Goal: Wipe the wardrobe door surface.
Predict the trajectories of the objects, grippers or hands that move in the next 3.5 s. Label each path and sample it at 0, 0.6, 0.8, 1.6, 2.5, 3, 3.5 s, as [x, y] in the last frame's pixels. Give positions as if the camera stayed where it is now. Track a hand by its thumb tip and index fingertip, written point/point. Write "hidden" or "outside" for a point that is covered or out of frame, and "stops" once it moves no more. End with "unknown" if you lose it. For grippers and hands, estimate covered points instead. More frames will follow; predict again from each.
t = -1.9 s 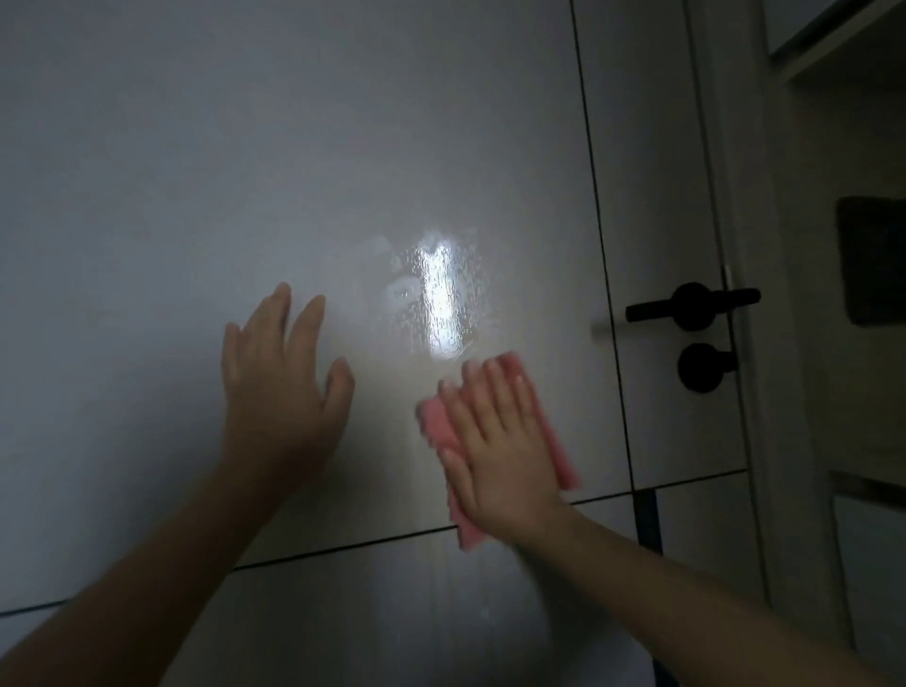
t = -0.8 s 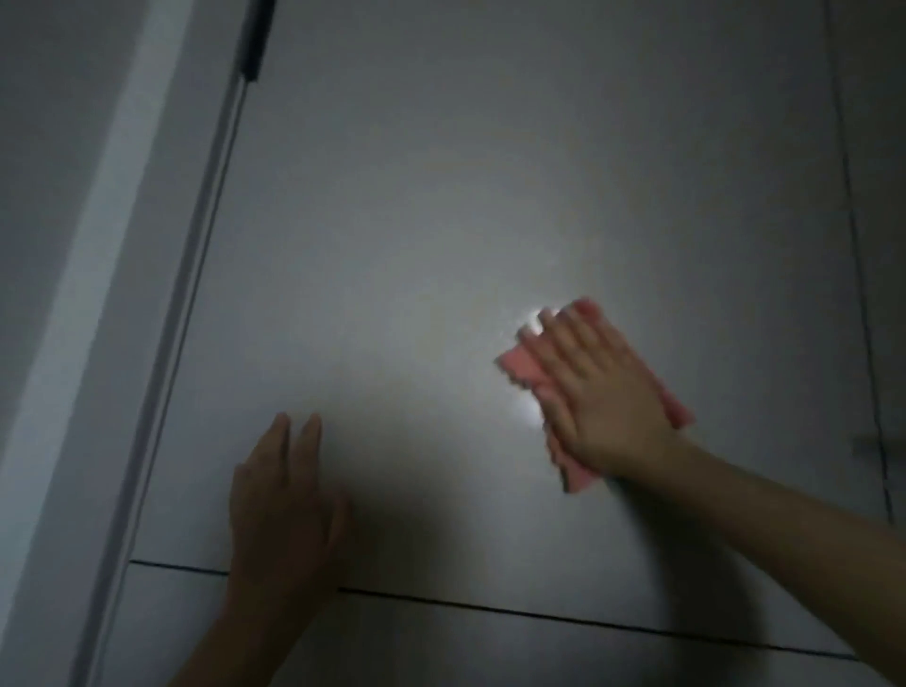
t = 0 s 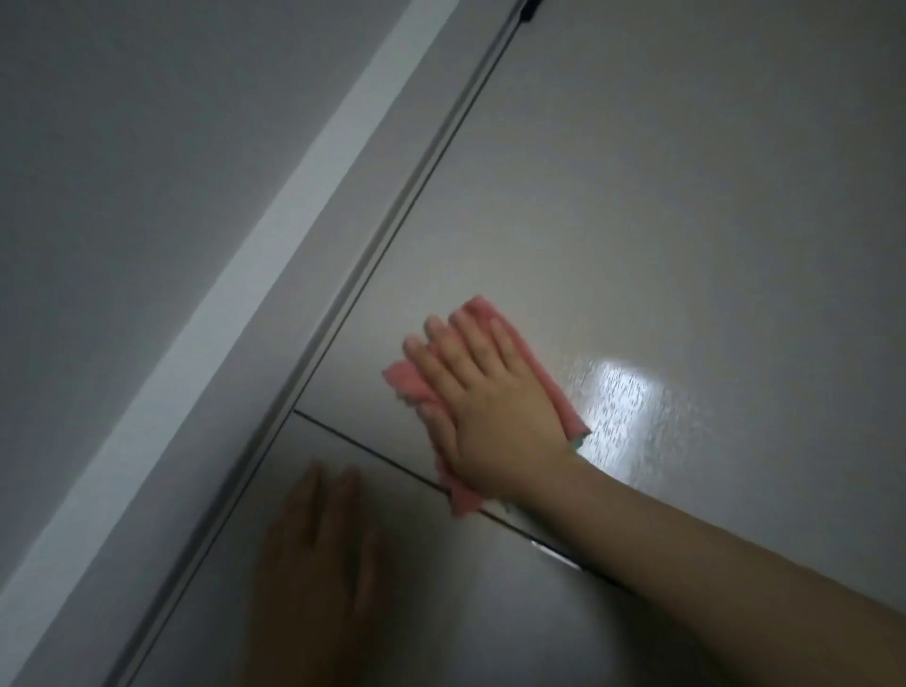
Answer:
pink cleaning rag: [481, 397] [484, 568] [465, 418] outside outside outside outside
left hand: [372, 511]/[351, 465] [268, 619]/[258, 553] [235, 630]/[226, 555] outside/[176, 653] outside outside outside
right hand: [428, 393]/[421, 332] [433, 586]/[394, 518] [404, 411]/[416, 341] outside outside outside outside

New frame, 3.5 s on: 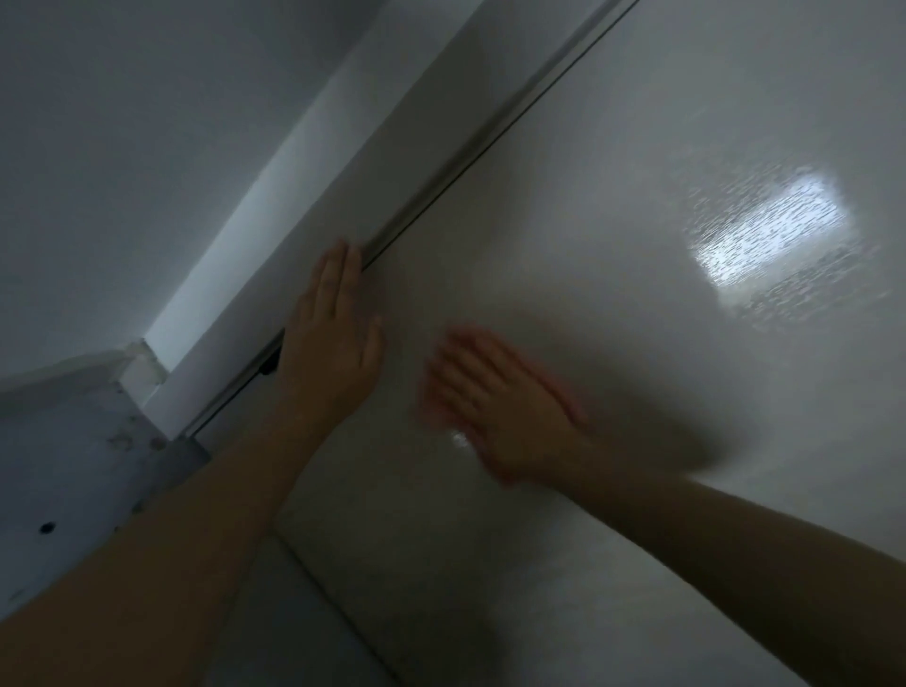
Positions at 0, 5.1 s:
pink cleaning rag: [495, 399] [457, 682]
left hand: [380, 315]/[351, 247] [391, 515]/[356, 476]
right hand: [467, 412]/[452, 370] outside/[408, 624]

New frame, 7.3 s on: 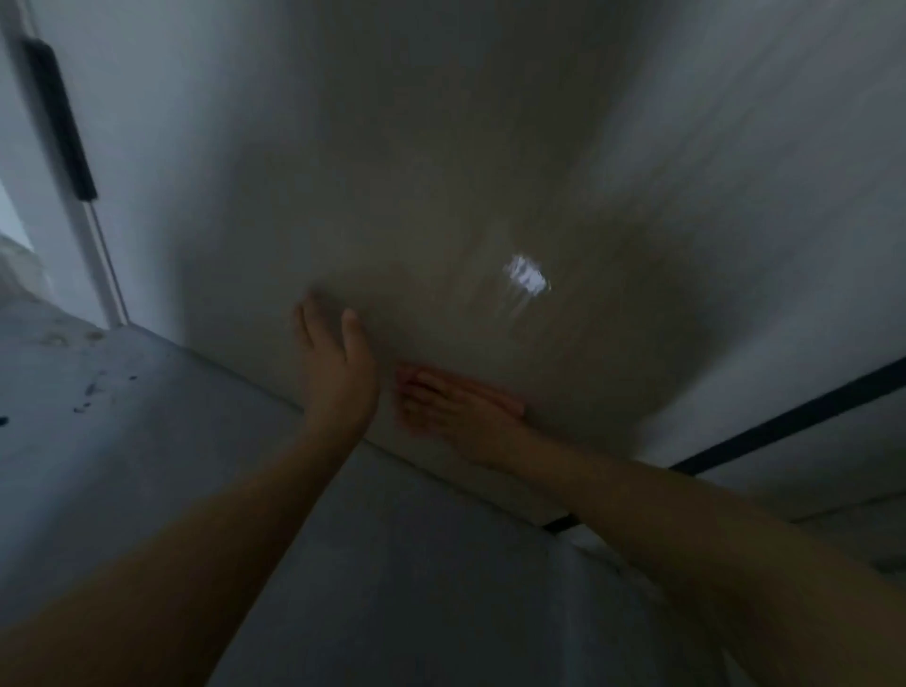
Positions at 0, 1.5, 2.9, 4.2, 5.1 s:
pink cleaning rag: [450, 404] [696, 11] [548, 150] outside outside
left hand: [344, 312]/[304, 299] [408, 166]/[335, 126] [346, 18]/outside outside outside
right hand: [430, 420]/[400, 400] [636, 21]/outside [467, 197]/[448, 178] outside unknown

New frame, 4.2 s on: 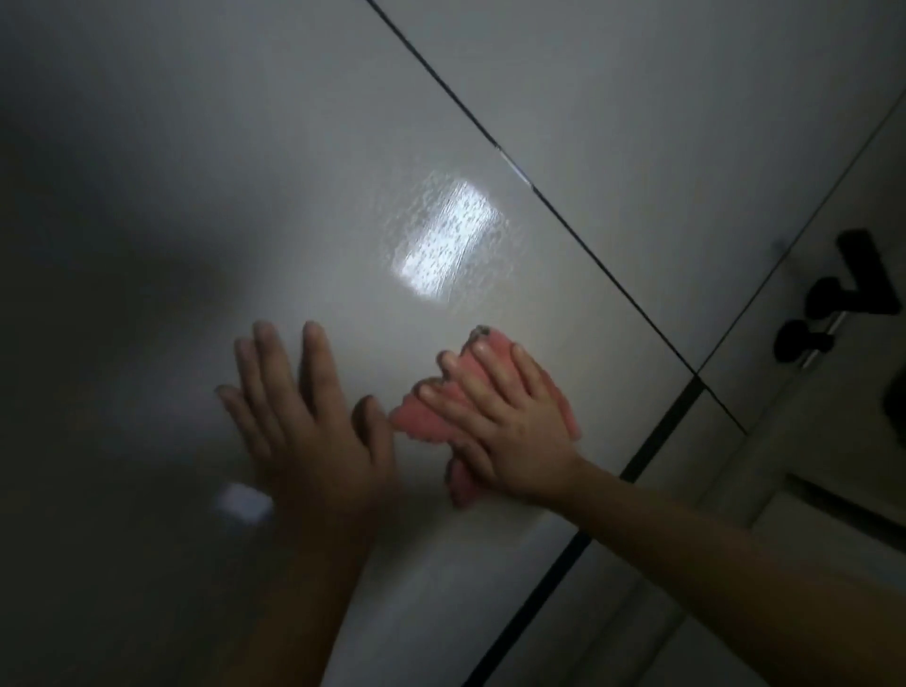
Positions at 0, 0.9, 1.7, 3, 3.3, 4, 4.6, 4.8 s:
pink cleaning rag: [484, 411] [567, 354] outside outside outside [560, 573] [609, 552] [645, 521]
left hand: [361, 399]/[300, 326] [395, 458]/[365, 379] [279, 652]/[269, 567] outside outside [542, 468]/[551, 403] [626, 435]/[640, 382] [623, 487]/[641, 435]
right hand: [448, 419]/[423, 370] [553, 347]/[579, 298] outside outside outside [559, 563]/[595, 532] [625, 540]/[650, 522] [650, 511]/[674, 502]

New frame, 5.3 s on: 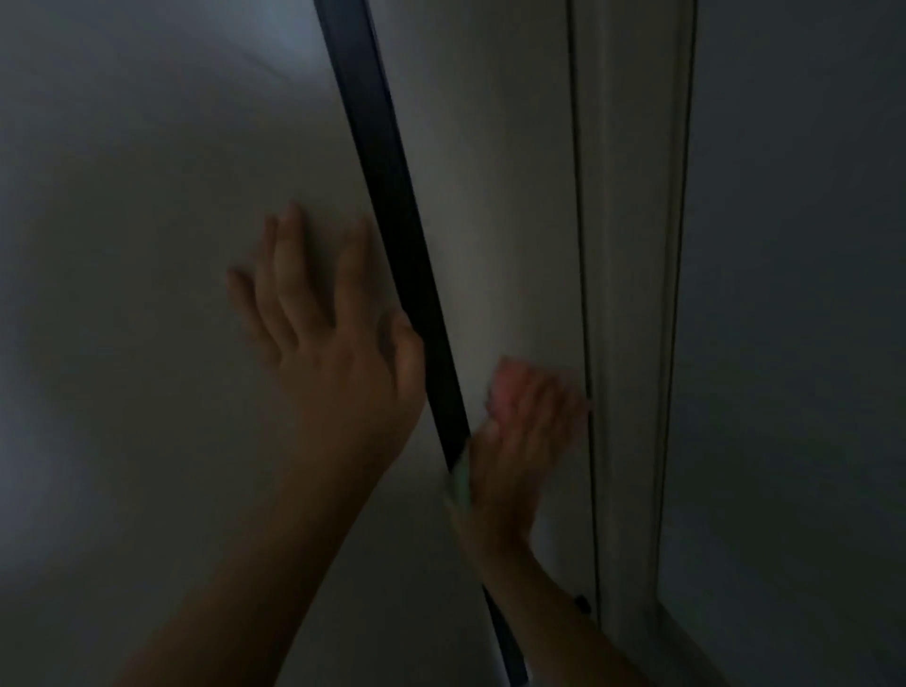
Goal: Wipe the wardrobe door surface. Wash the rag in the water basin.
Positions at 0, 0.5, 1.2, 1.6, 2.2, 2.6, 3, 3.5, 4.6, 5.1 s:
pink cleaning rag: [518, 418] [502, 404] [160, 129] outside hidden hidden hidden hidden hidden hidden
left hand: [391, 304]/[346, 218] [350, 292]/[313, 208] outside outside unknown
right hand: [501, 412]/[540, 371] [480, 374]/[518, 332] [74, 136]/outside outside unknown

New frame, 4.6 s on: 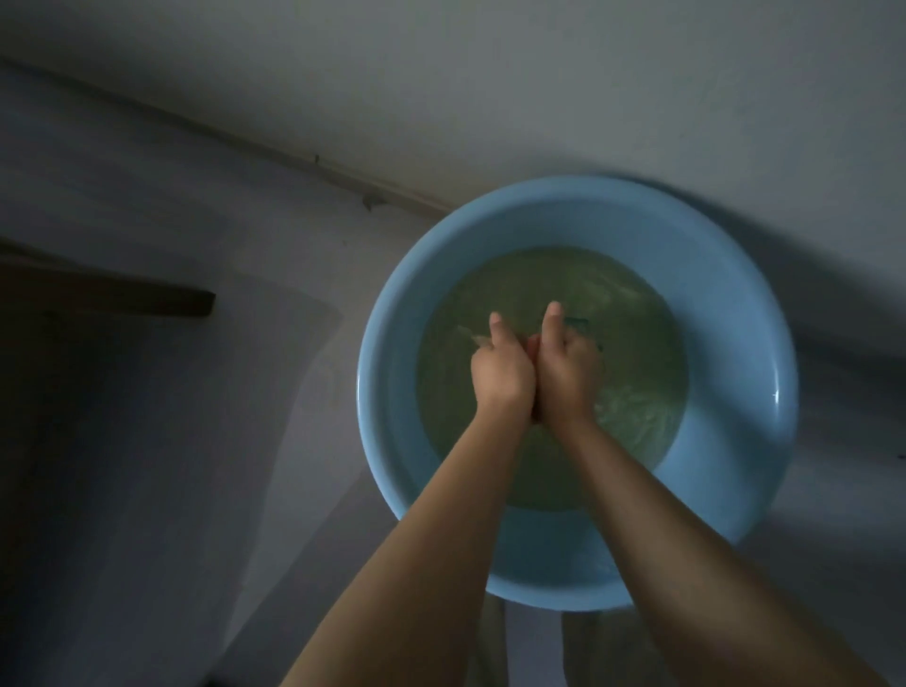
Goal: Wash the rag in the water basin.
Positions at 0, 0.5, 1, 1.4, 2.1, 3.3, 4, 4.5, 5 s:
pink cleaning rag: [534, 354] [520, 364] [539, 373] [520, 397] [539, 375] [563, 385] [553, 359] stops
left hand: [493, 313]/[537, 350] [497, 326]/[492, 348] [495, 326]/[529, 363] [514, 330]/[517, 349] [506, 340]/[496, 351] [538, 330]/[576, 349] [530, 320]/[529, 294] [539, 326]/[562, 313] [535, 341]/[564, 339]
right hand: [554, 304]/[521, 354] [541, 343]/[522, 359] [566, 328]/[539, 366] [535, 351]/[508, 372] [578, 340]/[559, 354] [583, 330]/[555, 363] [574, 324]/[556, 344] [578, 315]/[546, 338] [570, 320]/[530, 348]

